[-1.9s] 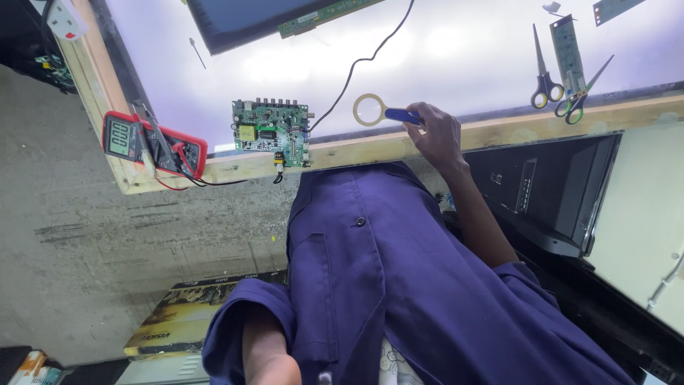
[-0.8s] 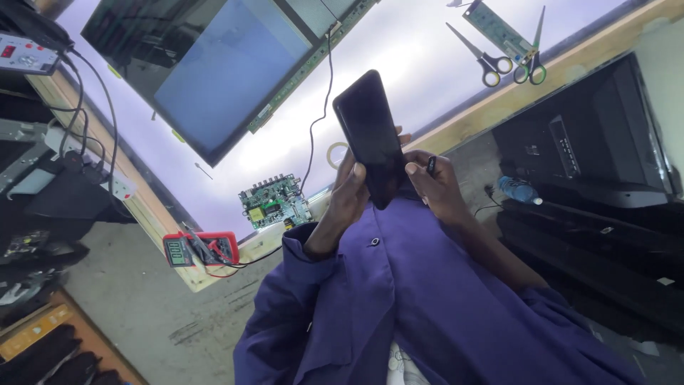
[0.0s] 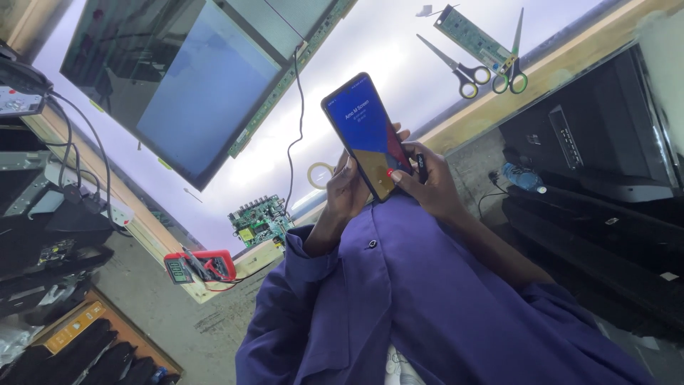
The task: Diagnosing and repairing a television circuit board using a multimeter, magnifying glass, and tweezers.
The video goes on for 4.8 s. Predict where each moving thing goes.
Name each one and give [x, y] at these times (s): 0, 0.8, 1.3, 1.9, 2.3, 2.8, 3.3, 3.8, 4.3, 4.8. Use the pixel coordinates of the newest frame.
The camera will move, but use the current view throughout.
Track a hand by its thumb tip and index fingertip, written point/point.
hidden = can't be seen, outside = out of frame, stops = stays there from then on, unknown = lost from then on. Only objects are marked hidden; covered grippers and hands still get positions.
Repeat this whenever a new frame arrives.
black smartphone: [367, 136] [385, 99] outside outside outside outside outside outside outside outside
black tweezers: [421, 167] [427, 127] [461, 3] outside outside outside outside outside outside outside
left hand: [354, 159]/[373, 118] [372, 125]/[384, 80] [349, 166]/[353, 145] [307, 213]/[313, 193] [351, 155]/[357, 133] outside outside outside outside outside
right hand: [393, 171]/[390, 156] [388, 152]/[411, 108] outside outside outside outside outside outside outside outside

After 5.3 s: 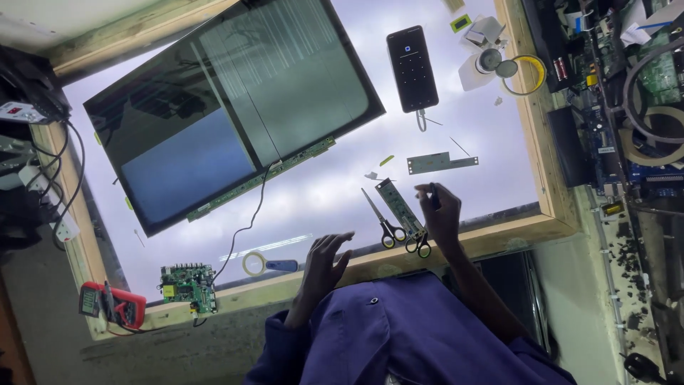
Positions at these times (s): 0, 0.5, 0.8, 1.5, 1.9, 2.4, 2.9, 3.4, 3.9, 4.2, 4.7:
magnifying glass with blue handle: [267, 264] [267, 264] [267, 268] [280, 284] [217, 320] outside outside outside outside stops
black tweezers: [434, 196] [346, 250] [329, 255] [289, 273] [255, 316] [231, 363] outside outside outside outside outside
left hand: [354, 252]/[359, 232] [273, 282]/[269, 259] [264, 283]/[265, 256] [269, 296]/[267, 285] [162, 357]/[175, 301] outside/[155, 350] outside outside outside outside outside
right hand: [420, 188]/[415, 187] [336, 248]/[333, 250] [320, 259]/[318, 258] [282, 293]/[281, 282] [238, 338]/[235, 318] [226, 358]/[216, 366] outside outside outside outside outside

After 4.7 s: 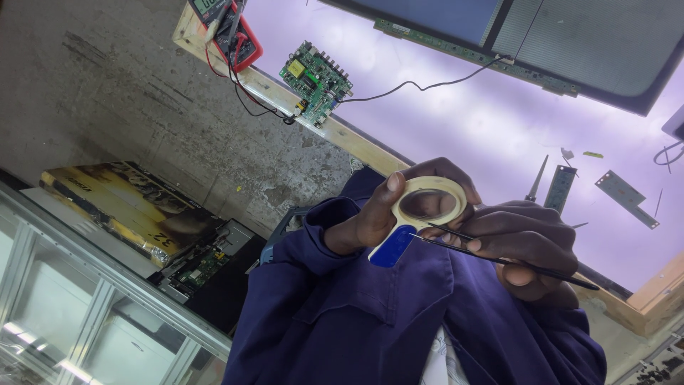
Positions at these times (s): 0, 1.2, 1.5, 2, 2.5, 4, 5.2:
magnifying glass with blue handle: [409, 222] [415, 213] [416, 214] [418, 219] [418, 222] [417, 224] [422, 214]
black tweezers: [507, 260] [475, 229] [492, 234] [496, 233] [513, 221] [462, 256] [499, 248]
left hand: [399, 176]/[474, 202] [390, 156]/[468, 169] [391, 171]/[467, 172] [405, 198]/[470, 177] [407, 184]/[472, 183] [408, 200]/[454, 184] [405, 209]/[443, 178]
right hand: [511, 271]/[473, 241] [491, 249]/[456, 225] [526, 264]/[482, 233] [546, 260]/[497, 233] [563, 228]/[504, 223] [436, 255]/[448, 255] [493, 246]/[485, 229]

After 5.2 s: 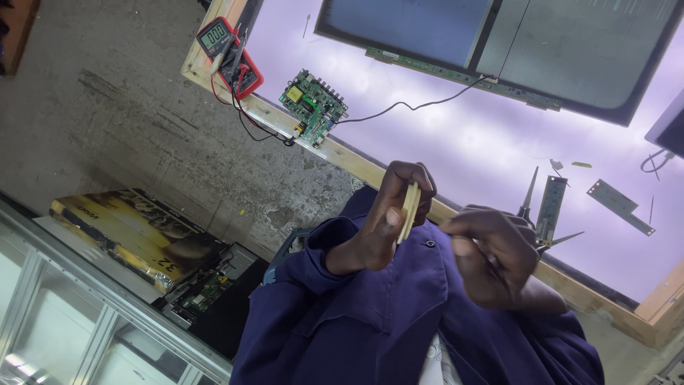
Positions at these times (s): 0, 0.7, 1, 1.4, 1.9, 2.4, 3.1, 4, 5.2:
magnifying glass with blue handle: [407, 219] [409, 218] [409, 219] [410, 221] [396, 241] [398, 257] stops
black tweezers: [481, 248] [480, 239] [475, 239] [477, 237] [553, 259] [502, 261] [497, 261] [496, 259] [505, 266]
left hand: [390, 214]/[427, 187] [403, 228]/[419, 183] [410, 231]/[418, 186] [403, 224]/[425, 188] [393, 202]/[431, 215] [398, 209]/[437, 231] [406, 216]/[441, 234] stops
right hand: [475, 247]/[467, 231] [424, 231]/[419, 225] [419, 227]/[419, 223] [423, 228]/[423, 225] [570, 248]/[504, 253] [530, 263]/[472, 245] [521, 261]/[477, 248] [517, 256]/[476, 246] [539, 263]/[489, 252]

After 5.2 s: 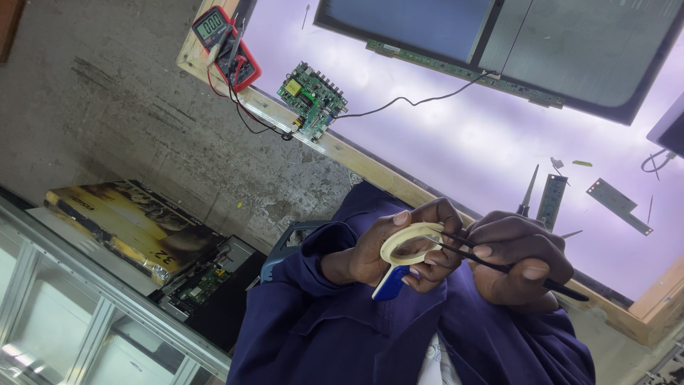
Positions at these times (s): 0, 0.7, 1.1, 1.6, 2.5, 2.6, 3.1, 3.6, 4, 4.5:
magnifying glass with blue handle: [403, 259] [408, 263] [406, 260] [416, 237] [422, 223] [422, 223] [413, 234] [408, 229] [387, 215] [382, 212]
black tweezers: [507, 268] [502, 273] [507, 271] [495, 281] [474, 259] [477, 258] [484, 265] [501, 245] [418, 263] [485, 289]
left hand: [411, 218]/[444, 235] [421, 222]/[451, 241] [414, 216]/[447, 233] [414, 212]/[443, 219] [416, 215]/[435, 197] [411, 216]/[437, 197] [419, 212]/[448, 206] [408, 202]/[441, 200] [373, 192]/[398, 180] [374, 206]/[386, 185]
right hand: [542, 267]/[491, 254] [525, 275]/[481, 253] [545, 274]/[492, 258] [444, 225]/[446, 215] [435, 214]/[434, 222] [434, 216]/[433, 221] [436, 214]/[438, 232] [441, 232]/[445, 238] [391, 259]/[398, 262] [494, 278]/[425, 270]

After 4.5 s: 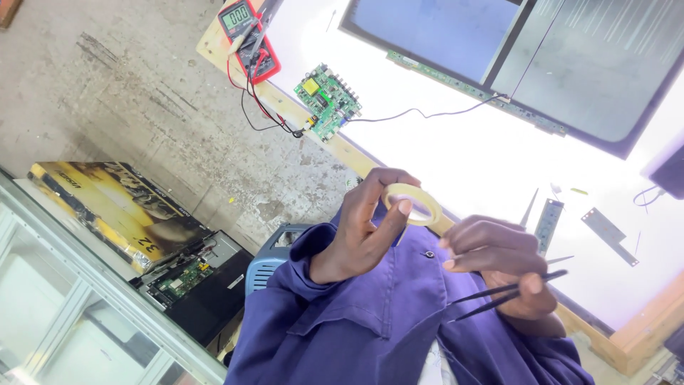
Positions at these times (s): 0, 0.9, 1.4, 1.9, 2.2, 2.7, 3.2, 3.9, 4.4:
magnifying glass with blue handle: [409, 211] [410, 227] [415, 223] [420, 220] [417, 220] [410, 212] [412, 223] [407, 233] [408, 240]
black tweezers: [504, 293] [489, 271] [492, 266] [513, 265] [534, 251] [446, 233] [481, 235] [513, 264] [510, 260]
left hand: [404, 203]/[414, 185] [410, 226]/[418, 207] [417, 222]/[425, 205] [422, 217]/[430, 200] [417, 199]/[424, 178] [416, 188]/[423, 162] [390, 197]/[448, 152] [375, 204]/[453, 180] [385, 206]/[462, 186]
right hand: [518, 282]/[442, 272] [465, 264]/[481, 256] [472, 258]/[475, 254] [494, 251]/[500, 245] [511, 232]/[488, 224] [413, 230]/[421, 235] [446, 230]/[428, 248] [519, 278]/[478, 241] [501, 261]/[465, 230]

